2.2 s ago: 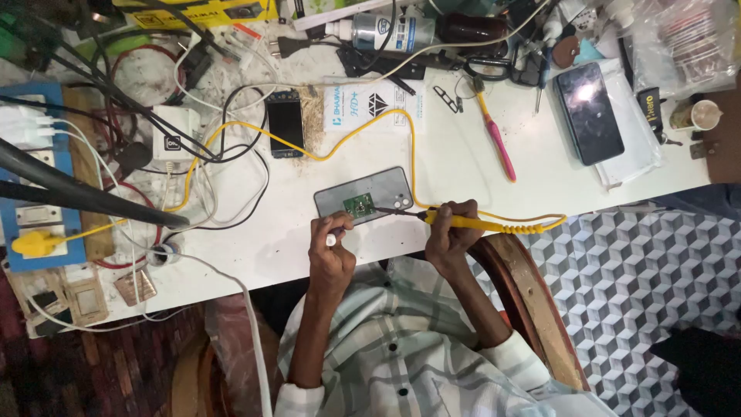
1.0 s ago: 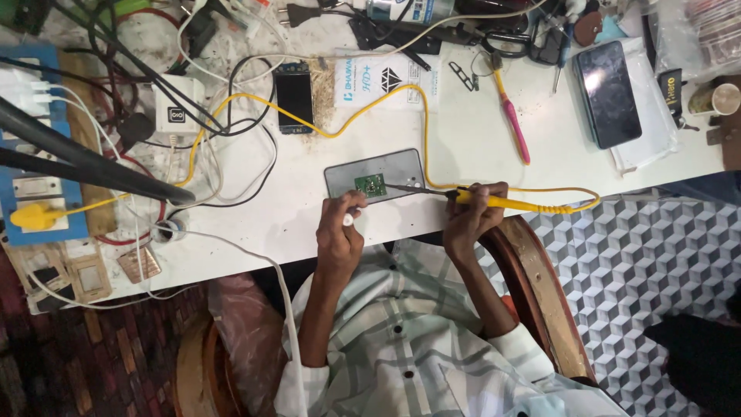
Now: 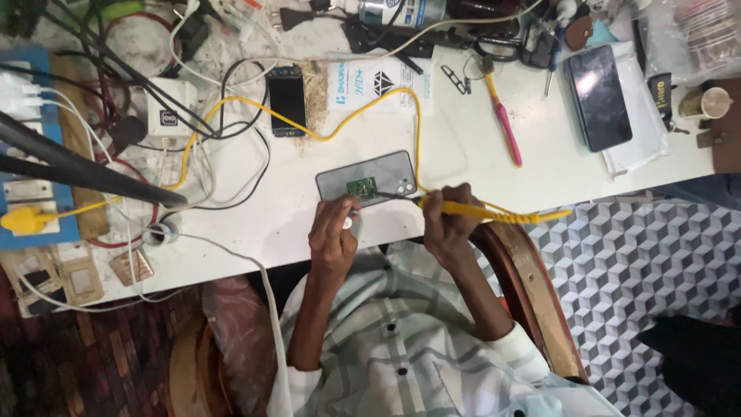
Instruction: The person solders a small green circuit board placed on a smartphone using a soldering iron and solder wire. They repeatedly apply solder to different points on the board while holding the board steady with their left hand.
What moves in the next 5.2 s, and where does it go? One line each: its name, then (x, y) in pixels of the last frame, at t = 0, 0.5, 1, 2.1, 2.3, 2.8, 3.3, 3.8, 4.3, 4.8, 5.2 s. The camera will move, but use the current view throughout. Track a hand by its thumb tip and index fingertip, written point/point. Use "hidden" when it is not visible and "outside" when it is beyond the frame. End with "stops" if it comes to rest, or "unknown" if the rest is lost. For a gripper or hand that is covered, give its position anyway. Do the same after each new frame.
yellow soldering iron: (461, 210) (456, 214) (465, 211) (419, 116) (422, 120) (471, 189) (469, 198) (475, 198) (475, 192) (467, 202) (469, 198)
white-capped solder wire tube: (346, 222) (342, 214) (341, 229) (358, 239) (355, 240) (334, 231) (305, 225) (325, 207) (342, 192) (321, 175) (330, 178)
left hand: (340, 216)/(349, 196) (335, 212)/(343, 193) (339, 220)/(343, 204) (349, 230)/(359, 222) (347, 226)/(357, 219) (337, 223)/(338, 208) (328, 223)/(313, 201) (349, 208)/(346, 169) (350, 208)/(342, 177) (331, 175)/(340, 174) (331, 184)/(342, 172)
right hand: (433, 191)/(440, 202) (444, 197)/(439, 194) (452, 189)/(454, 198) (404, 100)/(399, 111) (410, 102)/(405, 114) (474, 172)/(466, 183) (462, 181)/(451, 194) (471, 184)/(462, 190) (476, 182)/(465, 186) (464, 186)/(456, 195) (467, 181)/(456, 191)

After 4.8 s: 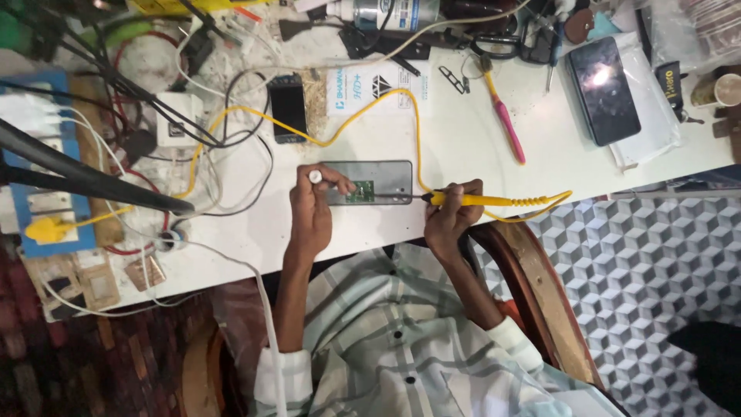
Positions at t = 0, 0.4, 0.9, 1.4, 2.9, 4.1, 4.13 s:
yellow soldering iron: (463, 199) (465, 195) (468, 192) (463, 195) (434, 178) (430, 192) (431, 195)
white-capped solder wire tube: (315, 177) (324, 181) (331, 192) (325, 201) (312, 198) (318, 199) (318, 201)
left hand: (324, 177)/(333, 176) (327, 186)/(336, 174) (333, 198)/(340, 187) (329, 196)/(334, 188) (316, 193)/(323, 188) (323, 202)/(326, 191) (323, 202)/(326, 191)
right hand: (459, 184)/(452, 193) (462, 179)/(452, 189) (466, 179)/(456, 188) (458, 176)/(451, 186) (400, 174)/(410, 179) (397, 188)/(410, 186) (403, 188)/(416, 187)

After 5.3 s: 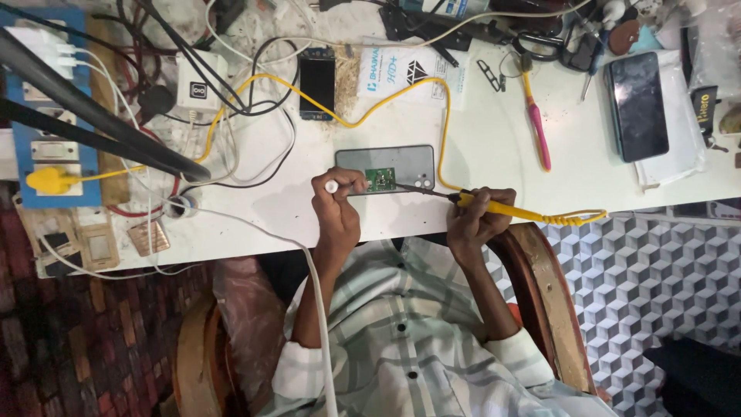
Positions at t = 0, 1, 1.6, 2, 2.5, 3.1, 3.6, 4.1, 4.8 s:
yellow soldering iron: (489, 205) (454, 230) (483, 208) (473, 221) (478, 229) (489, 214) (489, 213) (486, 212) (464, 200)
white-capped solder wire tube: (331, 186) (371, 206) (367, 201) (352, 197) (345, 196) (337, 192) (344, 199) (344, 201) (348, 204)
left hand: (341, 183)/(343, 179) (366, 206)/(374, 197) (362, 209)/(374, 193) (354, 196)/(364, 191) (347, 194)/(358, 187) (341, 194)/(350, 187) (348, 200)/(357, 190) (347, 198)/(357, 188) (353, 205)/(360, 194)
right hand: (483, 192)/(479, 197) (432, 203)/(432, 204) (473, 195)/(470, 206) (452, 205)/(457, 207) (467, 208)/(467, 215) (486, 201)/(473, 210) (486, 198)/(472, 206) (484, 196)/(475, 202) (439, 182)/(441, 184)

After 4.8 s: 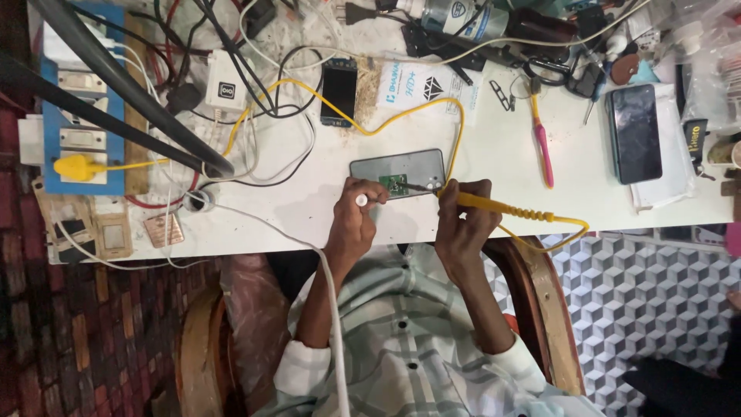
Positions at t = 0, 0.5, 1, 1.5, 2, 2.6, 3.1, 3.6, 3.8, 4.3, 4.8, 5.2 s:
yellow soldering iron: (475, 202) (455, 227) (468, 211) (499, 207) (494, 206) (494, 207) (491, 211) (478, 196) (479, 196) (523, 212) (506, 207) (506, 206)
right hand: (452, 184)/(454, 186) (430, 205)/(436, 187) (441, 192)/(445, 200) (497, 191)/(488, 195) (492, 192)/(483, 200) (490, 192)/(476, 205) (488, 194)/(484, 202) (448, 182)/(450, 165) (448, 179)/(458, 182) (525, 191)/(512, 202) (507, 193)/(499, 201) (502, 191)/(494, 201)

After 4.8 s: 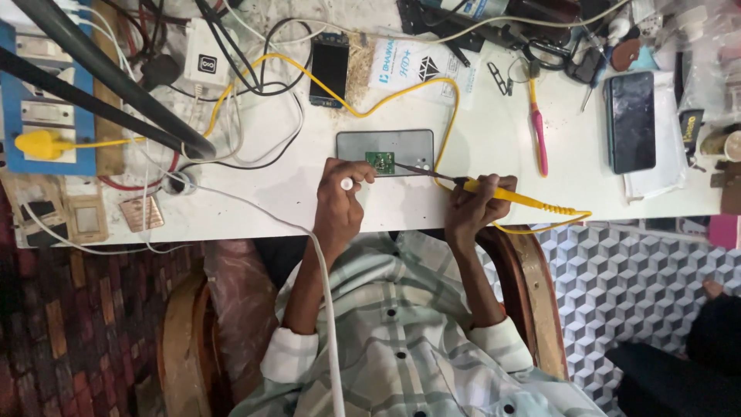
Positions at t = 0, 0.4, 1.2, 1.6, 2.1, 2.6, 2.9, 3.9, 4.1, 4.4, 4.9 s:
yellow soldering iron: (496, 192) (495, 191) (489, 193) (483, 185) (478, 176) (501, 200) stops
left hand: (353, 186)/(364, 173) (353, 185)/(362, 175) (347, 172)/(353, 166) (356, 181)/(364, 170) (352, 175)/(358, 169) (344, 176)/(348, 168) (347, 172)/(350, 167) (348, 178)/(354, 168) (346, 181)/(356, 164) (348, 181)/(355, 167) (353, 181)/(357, 169)
right hand: (497, 178)/(488, 186) (492, 175)/(483, 186) (484, 172)/(481, 185) (474, 163)/(476, 181) (462, 160)/(464, 176) (500, 186)/(489, 192) (496, 184)/(486, 190) (493, 179)/(482, 187) (491, 178)/(478, 187) (494, 180)/(483, 189) (495, 181)/(485, 190)

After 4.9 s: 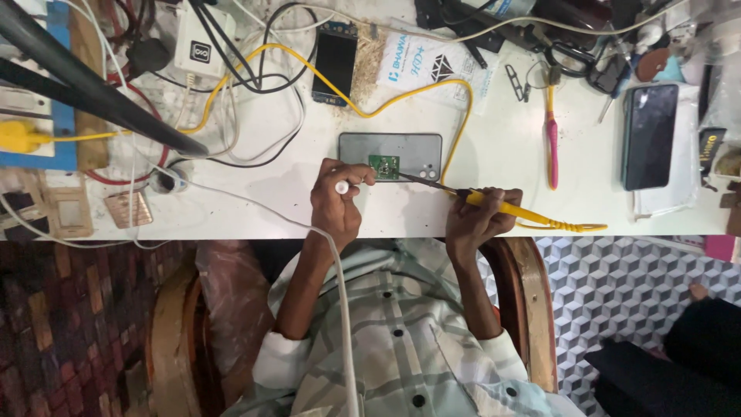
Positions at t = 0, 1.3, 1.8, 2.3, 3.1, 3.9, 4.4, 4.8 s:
yellow soldering iron: (500, 206) (518, 212) (491, 214) (487, 211) (467, 198) (456, 154) (453, 134) (459, 131)
large dark smartphone: (650, 137) (650, 137) (650, 137) (650, 137) (650, 137) (650, 137) (650, 137) (643, 106)
left hand: (350, 183)/(355, 173) (351, 181)/(360, 175) (344, 184)/(356, 174) (345, 185)/(356, 173) (348, 178)/(361, 172) (406, 207)/(420, 155) (449, 153)/(452, 139) (453, 151)/(449, 142)
right hand: (500, 190)/(488, 196) (519, 191)/(504, 198) (485, 195)/(484, 198) (480, 194)/(479, 195) (443, 184)/(455, 185) (427, 164)/(424, 148) (523, 288)/(500, 255) (601, 140)/(657, 137)

